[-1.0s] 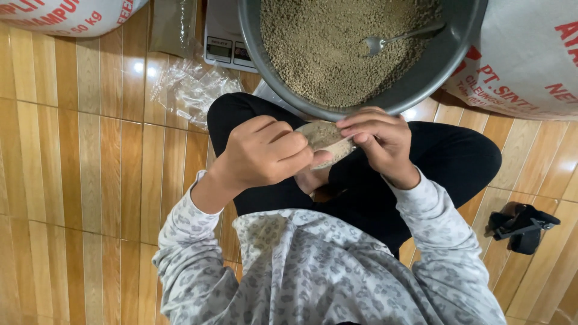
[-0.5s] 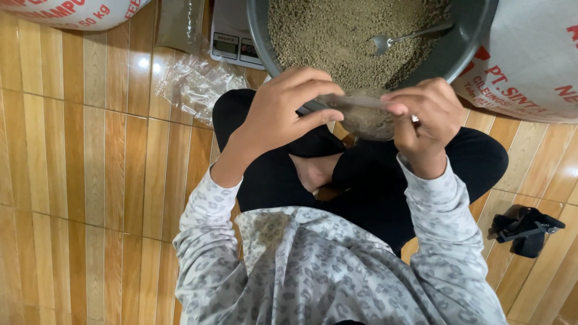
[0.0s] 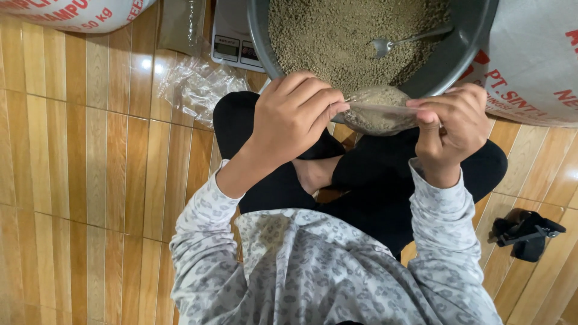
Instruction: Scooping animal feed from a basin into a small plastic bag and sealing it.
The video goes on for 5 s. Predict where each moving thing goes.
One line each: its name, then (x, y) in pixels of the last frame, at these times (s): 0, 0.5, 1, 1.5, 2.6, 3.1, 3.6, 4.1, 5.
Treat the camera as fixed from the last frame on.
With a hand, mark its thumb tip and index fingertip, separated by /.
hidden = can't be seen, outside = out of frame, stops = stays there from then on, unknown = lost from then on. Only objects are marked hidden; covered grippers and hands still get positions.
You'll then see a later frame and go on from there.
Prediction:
small clear zip bag filled with feed: (379, 110) (394, 140) (395, 114) (337, 73) (328, 86) (329, 82) (328, 79) (313, 87) (313, 88)
left hand: (345, 98)/(338, 96) (322, 108)/(318, 108) (373, 161)/(376, 114) (341, 113)/(323, 80) (256, 67)/(252, 44) (260, 52)/(246, 38) (264, 67)/(254, 65) (293, 126)/(296, 108) (308, 125)/(298, 108)
right hand: (417, 101)/(416, 108) (462, 154)/(455, 139) (464, 73)/(452, 94) (334, 119)/(337, 99) (339, 115)/(335, 119) (339, 112)/(337, 112) (335, 107)/(337, 114) (315, 115)/(324, 115) (313, 138)/(319, 107)

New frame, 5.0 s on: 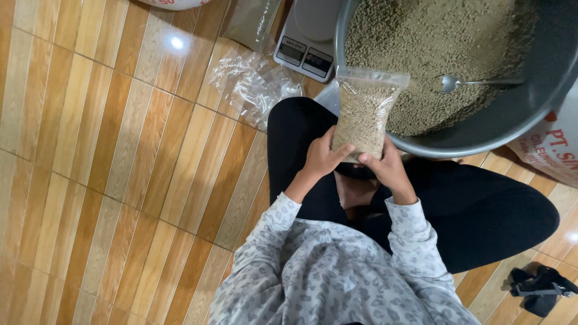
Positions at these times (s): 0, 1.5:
small clear zip bag filled with feed: (366, 113) outside
left hand: (354, 147)/(345, 128) (307, 28)/(302, 32)
right hand: (357, 160)/(366, 132) (326, 171)/(324, 152)

